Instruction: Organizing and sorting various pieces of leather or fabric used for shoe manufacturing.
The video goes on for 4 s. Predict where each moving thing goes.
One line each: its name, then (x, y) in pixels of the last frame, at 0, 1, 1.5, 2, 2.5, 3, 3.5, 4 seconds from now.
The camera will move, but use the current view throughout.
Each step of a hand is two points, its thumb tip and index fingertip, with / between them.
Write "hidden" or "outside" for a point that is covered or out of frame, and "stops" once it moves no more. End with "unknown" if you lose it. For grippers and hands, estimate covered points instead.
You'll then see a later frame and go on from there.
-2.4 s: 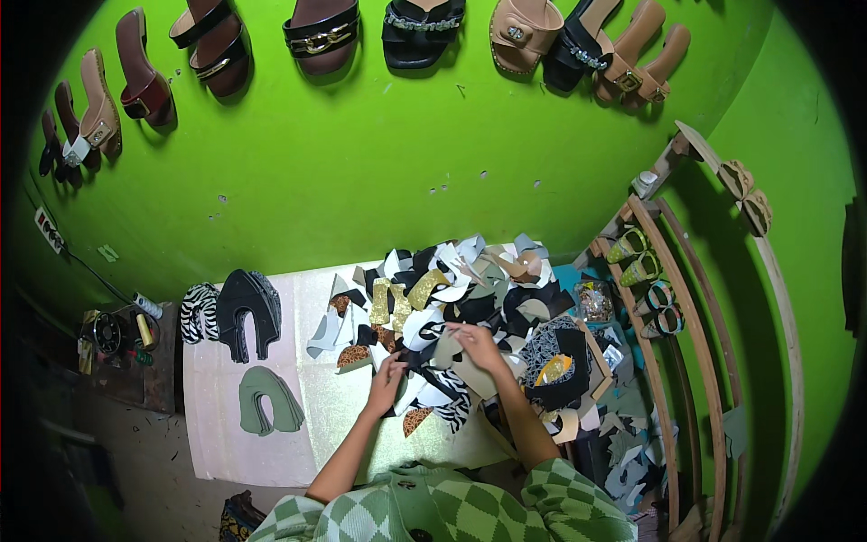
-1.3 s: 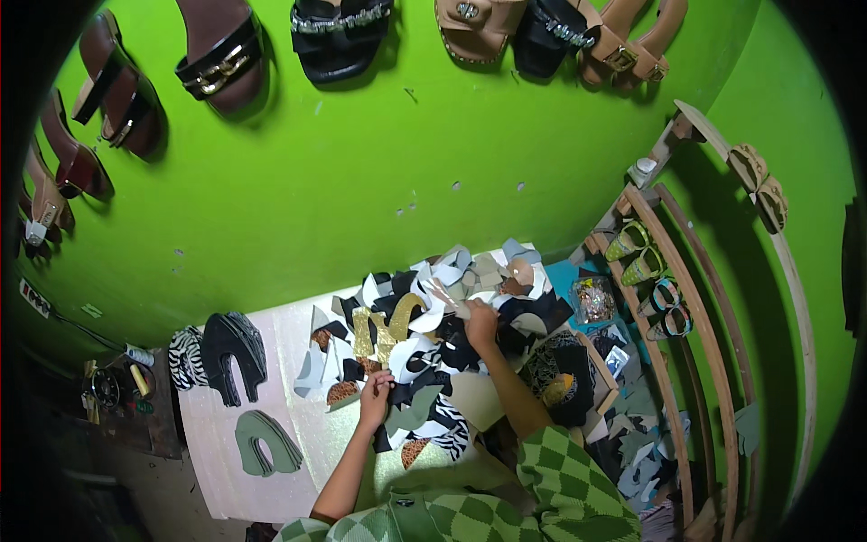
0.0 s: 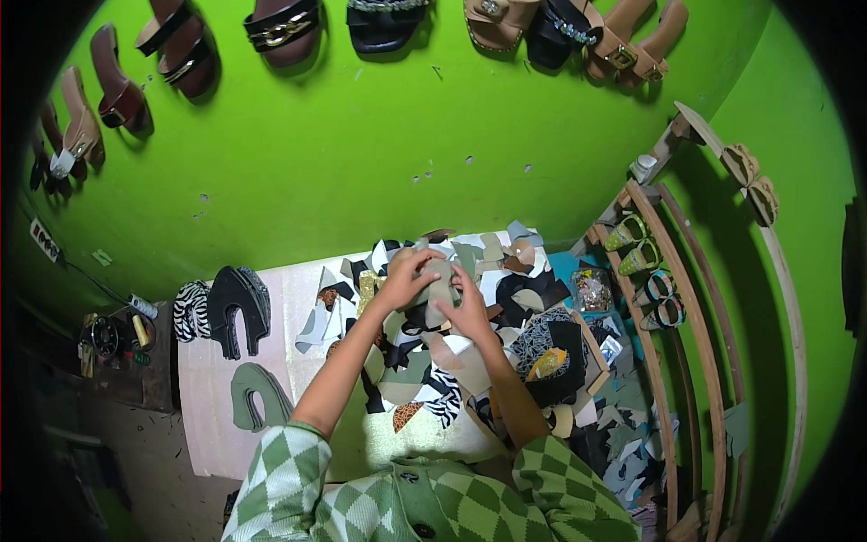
olive green U-shaped leather piece: hidden hidden (310, 342) (321, 359) (348, 428) stops
bunch of mixed leather scraps: (436, 289) (379, 308) (368, 326) stops
left hand: (436, 276)/(438, 257) (349, 292)/(348, 289) (311, 324)/(313, 312) (324, 336)/(326, 330) (335, 439)/(329, 429) (343, 422)/(334, 412) (335, 417)/(328, 409) (341, 421)/(336, 407)
right hand: (442, 301)/(459, 265) (416, 322)/(429, 287) (357, 316)/(359, 311) (366, 336)/(371, 332) (366, 400)/(369, 390) (382, 429)/(378, 411) (391, 370)/(392, 353) (409, 393)/(411, 381)

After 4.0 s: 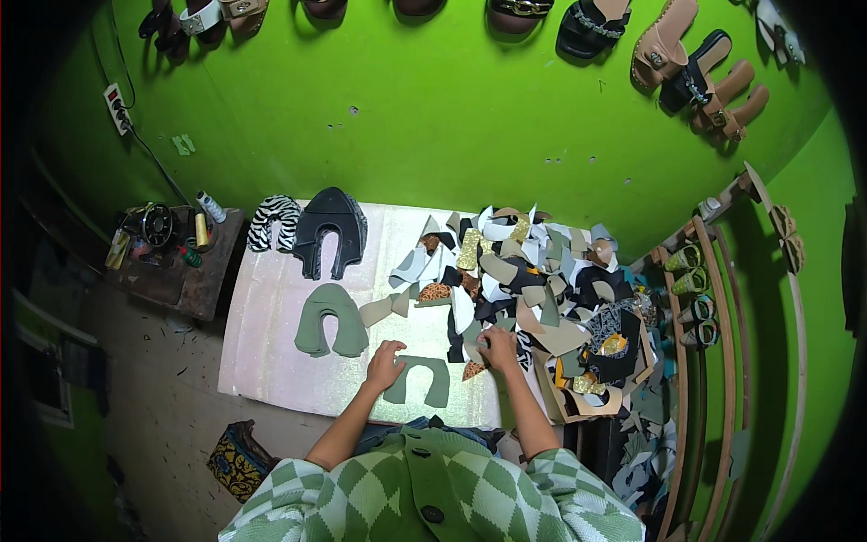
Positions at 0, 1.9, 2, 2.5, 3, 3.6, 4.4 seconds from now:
olive green leather toe cap: (499, 329) (425, 354) stops
right hand: (477, 349)/(481, 339) (440, 363)/(447, 359) (439, 362)/(447, 359) (438, 364)/(447, 362) (440, 363)/(448, 354) (449, 366)/(449, 362) (445, 364)/(451, 364)

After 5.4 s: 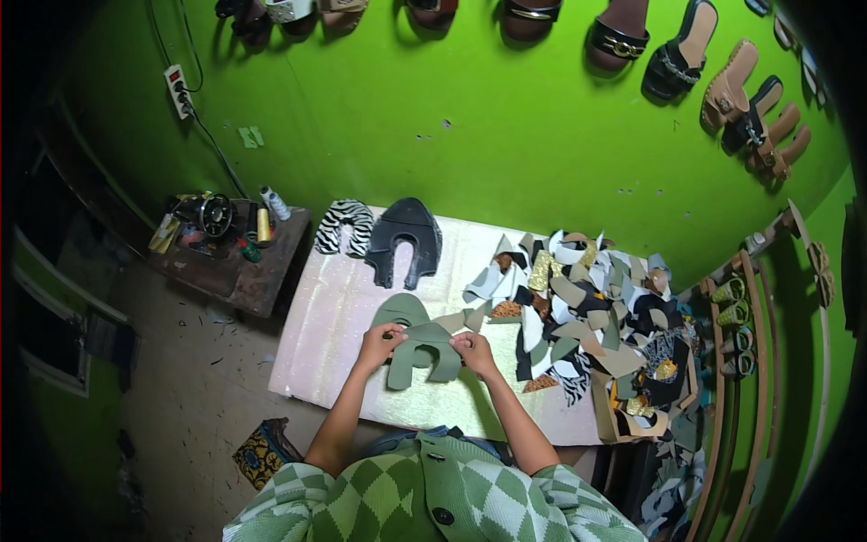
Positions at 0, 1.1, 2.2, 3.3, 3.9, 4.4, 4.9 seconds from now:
olive green U-shaped leather piece: (424, 352) (405, 328) stops
olive green leather toe cap: (428, 332) (407, 306) stops
olive green U-shaped leather piece with beige backing: (461, 320) (461, 320) (461, 320) (461, 320) (477, 316) (495, 348) (482, 354)
left hand: (406, 337)/(403, 333) (391, 315)/(383, 311) (404, 343)/(397, 314) (400, 335)/(393, 309) (450, 326)/(455, 307) (465, 351)/(466, 344) (460, 359)/(456, 343)
right hand: (450, 342)/(452, 342) (430, 319)/(435, 320) (409, 339)/(416, 312) (439, 356)/(437, 333) (477, 322)/(487, 304) (519, 365)/(508, 357) (508, 378)/(503, 376)

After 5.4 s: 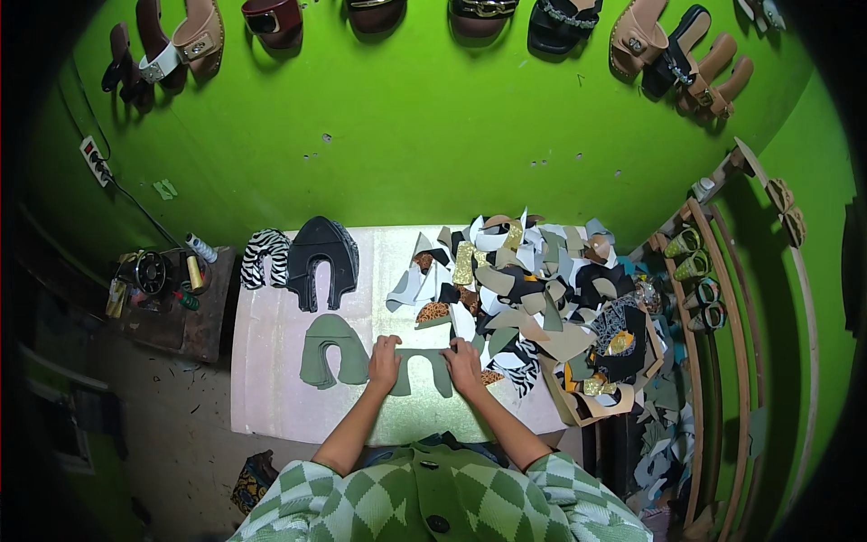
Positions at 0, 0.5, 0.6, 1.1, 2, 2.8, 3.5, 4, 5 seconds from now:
olive green leather toe cap: (477, 346) (476, 346) (476, 345) (463, 351) (420, 344) stops
left hand: (399, 357)/(399, 343) (400, 365)/(405, 357) (405, 364)/(409, 356) (423, 351)/(421, 338) (407, 349)/(404, 345) (398, 350)/(395, 348) (398, 351)/(394, 348) (407, 367)/(407, 353) (407, 350)/(402, 346)
right hand: (447, 361)/(443, 351) (474, 356)/(486, 335) (475, 352)/(487, 333) (470, 348)/(467, 344) (433, 350)/(436, 341) (436, 346)/(442, 345) (436, 347)/(443, 344) (432, 365)/(421, 350) (442, 350)/(447, 345)

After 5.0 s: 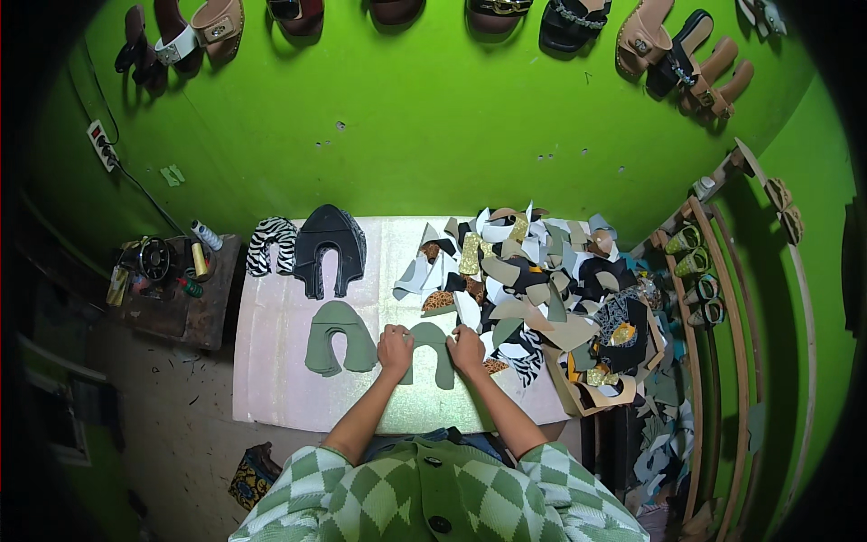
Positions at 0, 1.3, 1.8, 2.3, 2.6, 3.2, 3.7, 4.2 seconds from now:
olive green U-shaped leather piece with beige backing: (428, 351) (356, 339) (342, 337) stops
olive green leather toe cap: (428, 332) (356, 317) (341, 314) stops
left hand: (413, 339)/(408, 335) (338, 329)/(334, 328) (328, 325)/(322, 325) (328, 332)/(324, 324) (347, 349)/(337, 322) (338, 339)/(334, 317) (435, 328)/(436, 309) (443, 322)/(442, 308)
right hand: (447, 339)/(453, 334) (378, 326)/(381, 326) (364, 321)/(369, 323) (358, 333)/(356, 319) (347, 343)/(347, 319) (365, 334)/(361, 314) (503, 338)/(514, 314) (528, 308)/(540, 298)

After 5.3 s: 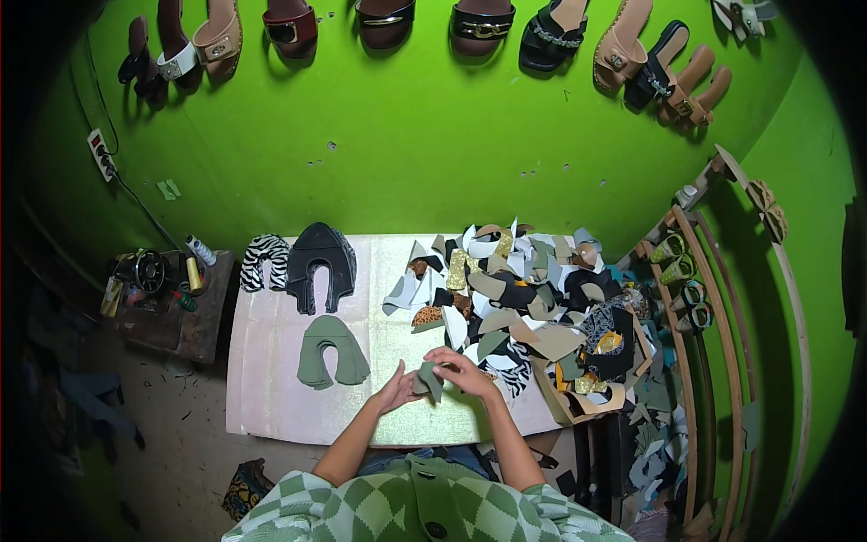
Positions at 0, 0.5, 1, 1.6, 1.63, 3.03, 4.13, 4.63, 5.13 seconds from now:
olive green leather toe cap: (490, 343) (490, 343) (490, 343) (488, 342) (490, 343) (422, 355) (414, 353) (423, 347) (417, 346)
left hand: (402, 361)/(429, 374) (391, 366)/(416, 374) (403, 391)/(392, 379) (397, 382)/(388, 370) (396, 381)/(388, 370) (403, 359)/(402, 359) (399, 364)/(395, 348) (415, 353)/(413, 341) (404, 353)/(398, 352)
right hand: (434, 367)/(426, 366) (433, 360)/(432, 358) (451, 367)/(454, 356) (484, 350)/(491, 340) (486, 349)/(492, 340) (436, 361)/(441, 358) (431, 360)/(431, 362) (431, 354)/(432, 352) (431, 356)/(437, 355)

